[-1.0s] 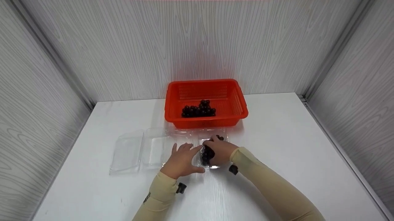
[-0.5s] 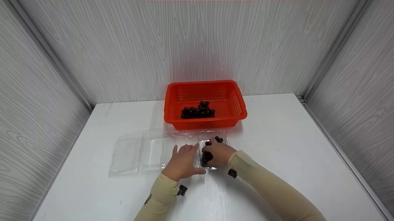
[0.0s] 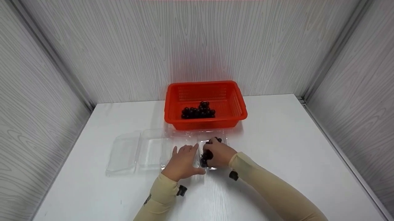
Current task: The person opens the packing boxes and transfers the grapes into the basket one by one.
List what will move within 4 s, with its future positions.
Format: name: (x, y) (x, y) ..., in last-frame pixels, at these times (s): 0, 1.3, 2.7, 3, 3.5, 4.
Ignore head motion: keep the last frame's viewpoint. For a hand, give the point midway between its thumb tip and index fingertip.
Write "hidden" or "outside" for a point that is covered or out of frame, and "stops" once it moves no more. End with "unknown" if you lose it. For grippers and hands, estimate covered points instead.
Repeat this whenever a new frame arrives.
bunch of dark grapes: (210, 152) (222, 126) (223, 108) (222, 112) (226, 113) (226, 113)
right hand: (203, 155) (219, 125) (220, 105) (216, 111) (219, 125) (222, 131)

